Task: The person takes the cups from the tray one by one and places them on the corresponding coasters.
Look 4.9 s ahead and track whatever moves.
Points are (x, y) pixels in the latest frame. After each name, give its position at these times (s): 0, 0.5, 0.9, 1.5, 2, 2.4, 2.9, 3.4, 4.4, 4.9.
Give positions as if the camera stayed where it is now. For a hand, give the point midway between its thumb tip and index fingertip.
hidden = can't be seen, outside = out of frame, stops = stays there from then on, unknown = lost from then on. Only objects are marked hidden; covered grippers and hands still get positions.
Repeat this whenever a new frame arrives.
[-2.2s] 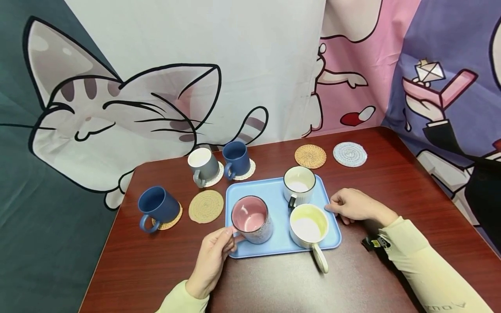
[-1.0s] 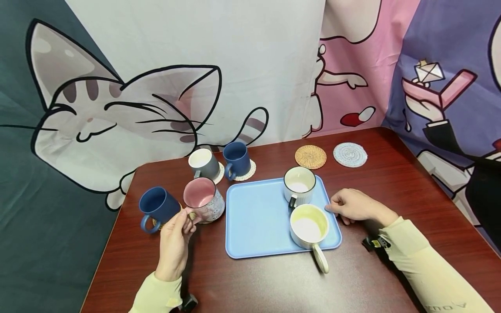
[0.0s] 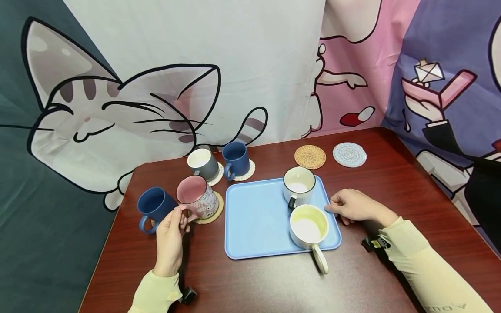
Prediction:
left hand: (178, 216) (180, 214) (177, 212) (183, 220) (219, 227) (225, 227) stops
right hand: (334, 214) (334, 214) (334, 214) (334, 214) (334, 214) (334, 214) (337, 215) (330, 268) (334, 266) (340, 263)

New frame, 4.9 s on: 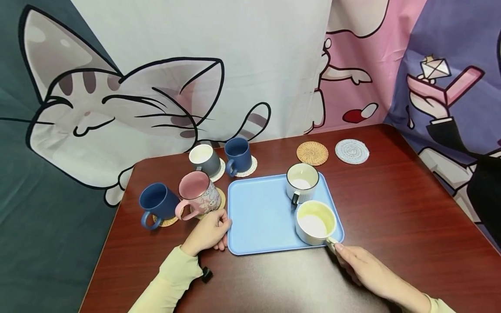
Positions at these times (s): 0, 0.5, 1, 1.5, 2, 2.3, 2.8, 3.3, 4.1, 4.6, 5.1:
wide pale yellow mug: (315, 223) (318, 223) (330, 215) (354, 177) (363, 151) (362, 144) (359, 140) stops
right hand: (343, 260) (346, 259) (358, 250) (374, 210) (378, 177) (378, 166) (373, 159) (370, 162) (369, 163) (378, 163) (375, 165)

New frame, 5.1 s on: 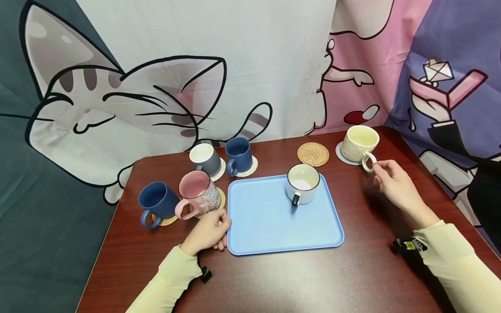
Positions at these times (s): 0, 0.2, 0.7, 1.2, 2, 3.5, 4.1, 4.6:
white mug with black rim and handle: (302, 183) (302, 183) (302, 183) (302, 183) (304, 185) (299, 186) (308, 160) (313, 147)
right hand: (376, 167) (363, 175) (325, 199) (300, 208) (302, 214) (321, 201) (327, 175) (329, 160)

